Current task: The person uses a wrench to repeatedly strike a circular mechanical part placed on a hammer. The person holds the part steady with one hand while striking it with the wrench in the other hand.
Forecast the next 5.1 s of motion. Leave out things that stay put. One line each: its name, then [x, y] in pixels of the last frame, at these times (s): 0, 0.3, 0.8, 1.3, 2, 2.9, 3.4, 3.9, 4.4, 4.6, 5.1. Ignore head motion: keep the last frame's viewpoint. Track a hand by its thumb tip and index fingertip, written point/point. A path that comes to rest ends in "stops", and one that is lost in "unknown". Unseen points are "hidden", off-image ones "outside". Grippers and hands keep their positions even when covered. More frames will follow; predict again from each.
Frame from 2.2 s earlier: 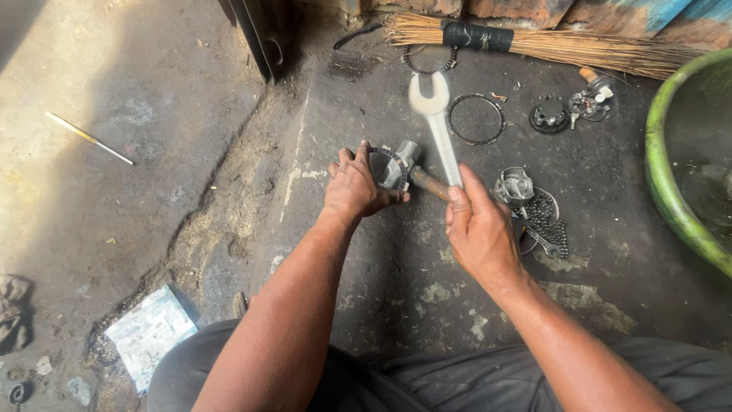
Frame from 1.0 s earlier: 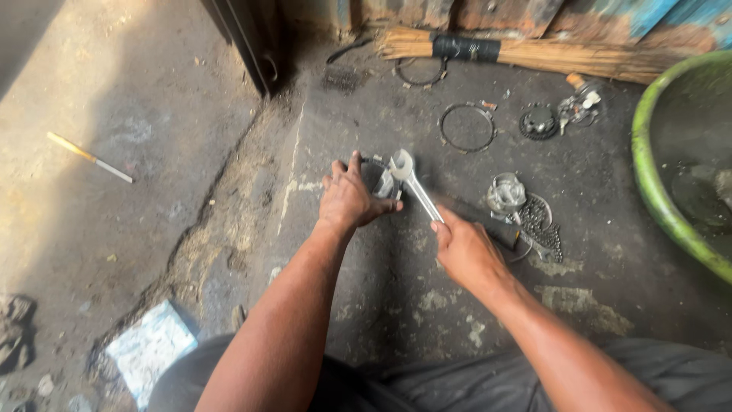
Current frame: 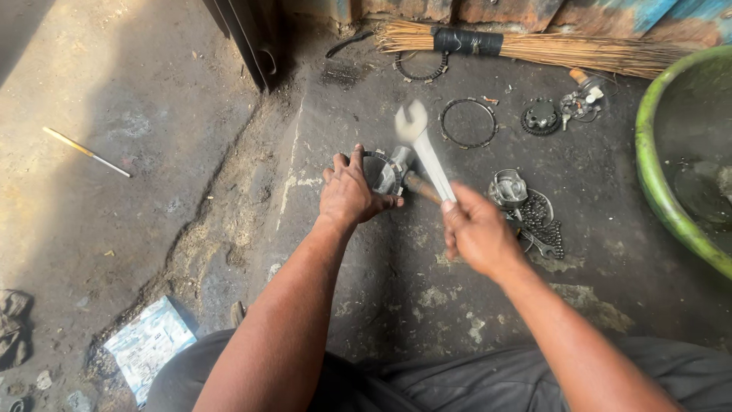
silver open-end wrench: [427, 154] [420, 172] [427, 171] [424, 163] [416, 173] [418, 184] [430, 143] [416, 176] [422, 158] [419, 154] [416, 185]
right hand: [441, 204]/[433, 183] [440, 214]/[437, 202] [448, 216]/[448, 199] [446, 210]/[439, 194] [439, 216]/[435, 202] [436, 217]/[439, 202] [448, 195]/[449, 174] [443, 215]/[441, 195] [448, 208]/[451, 185] [443, 203]/[444, 176] [437, 223]/[435, 205]

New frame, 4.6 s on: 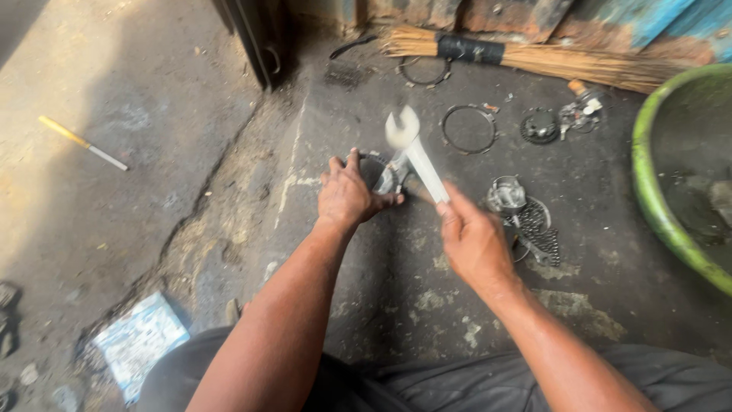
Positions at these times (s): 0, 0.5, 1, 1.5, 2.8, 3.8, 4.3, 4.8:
silver open-end wrench: [419, 158] [415, 189] [427, 156] [419, 179] [420, 187] [424, 161] [420, 166] [413, 188]
right hand: [442, 207]/[443, 180] [434, 226]/[432, 209] [453, 205]/[452, 181] [443, 225]/[440, 206] [439, 219]/[441, 199] [449, 202]/[451, 185] [439, 204]/[443, 185] [432, 215]/[432, 193]

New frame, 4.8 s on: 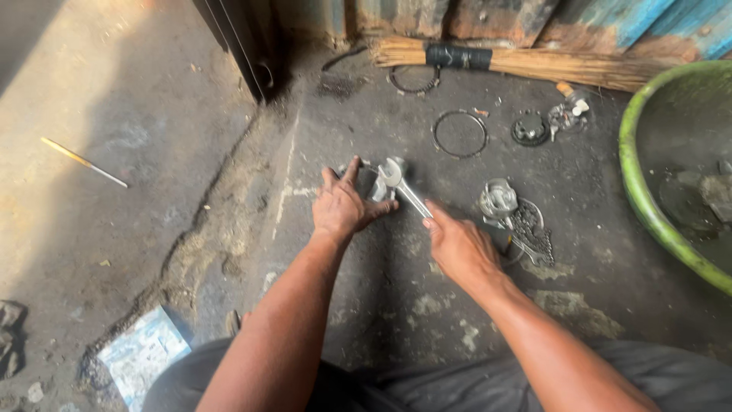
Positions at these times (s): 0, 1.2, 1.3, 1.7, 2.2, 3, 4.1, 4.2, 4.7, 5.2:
silver open-end wrench: [408, 193] [409, 171] [406, 164] [419, 126] [410, 179] [414, 188] [409, 166] [410, 190] [416, 164] [412, 188]
right hand: [428, 220]/[428, 198] [435, 208]/[434, 177] [432, 204]/[431, 172] [441, 179]/[445, 144] [441, 214]/[436, 184] [436, 215]/[434, 192] [436, 207]/[435, 178] [424, 213]/[422, 181] [433, 206]/[437, 172] [440, 219]/[435, 189]

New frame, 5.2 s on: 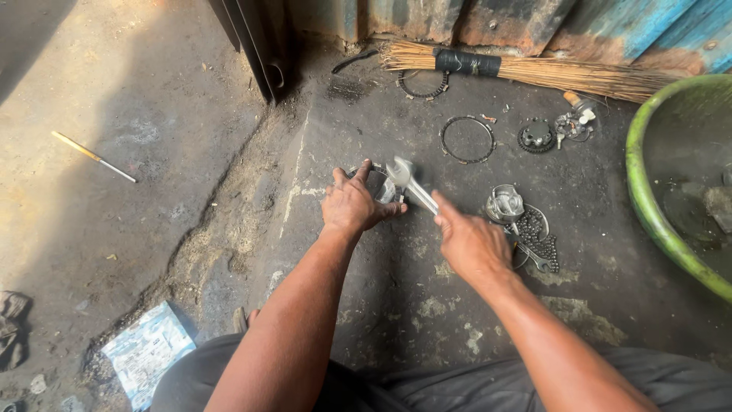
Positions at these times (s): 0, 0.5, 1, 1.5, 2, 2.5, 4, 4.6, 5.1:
silver open-end wrench: [417, 191] [435, 154] [419, 193] [429, 154] [422, 164] [415, 193] [422, 164] [415, 188] [418, 168]
right hand: [444, 223]/[440, 193] [451, 197]/[456, 170] [438, 220]/[438, 191] [445, 198]/[448, 164] [442, 207]/[445, 174] [441, 224]/[436, 194] [440, 206]/[446, 173] [435, 220]/[435, 188] [438, 209]/[441, 177]

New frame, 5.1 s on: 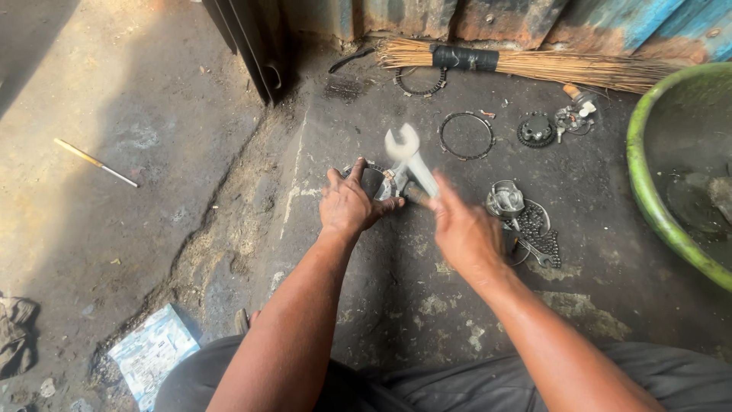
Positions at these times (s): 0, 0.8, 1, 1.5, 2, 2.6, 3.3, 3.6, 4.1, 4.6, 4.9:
silver open-end wrench: [417, 166] [419, 184] [416, 166] [414, 173] [413, 187] [415, 191] [421, 162] [414, 173] [421, 163] [417, 173] [418, 169]
right hand: [438, 207]/[441, 174] [443, 215]/[441, 181] [440, 207]/[444, 175] [437, 210]/[437, 178] [428, 213]/[428, 182] [429, 214]/[429, 186] [435, 193]/[437, 163] [439, 207]/[438, 179] [431, 190]/[435, 164] [436, 204]/[438, 176] [437, 202]/[440, 179]

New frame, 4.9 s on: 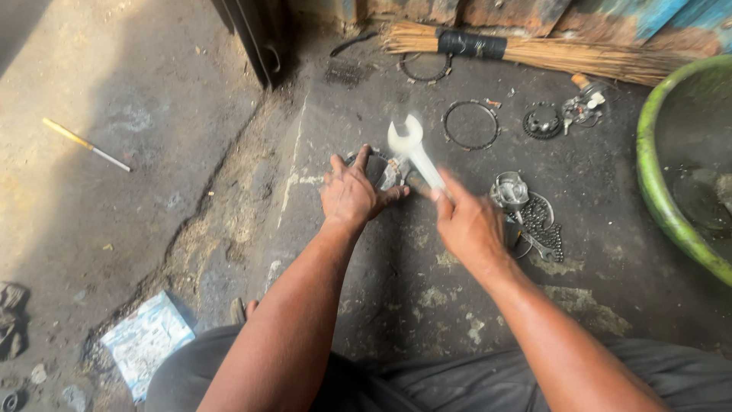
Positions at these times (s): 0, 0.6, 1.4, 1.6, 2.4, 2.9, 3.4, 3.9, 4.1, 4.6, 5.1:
silver open-end wrench: [420, 159] [419, 178] [421, 162] [421, 180] [422, 160] [434, 154] [421, 161] [421, 165] [430, 148] [422, 181] [434, 144]
right hand: [438, 193]/[442, 169] [446, 202]/[445, 182] [448, 200]/[447, 176] [442, 201]/[444, 179] [448, 197]/[450, 173] [444, 184]/[448, 154] [446, 197]/[447, 167] [452, 204]/[452, 176] [449, 186]/[453, 156] [441, 207]/[443, 181] [446, 182]/[453, 149]

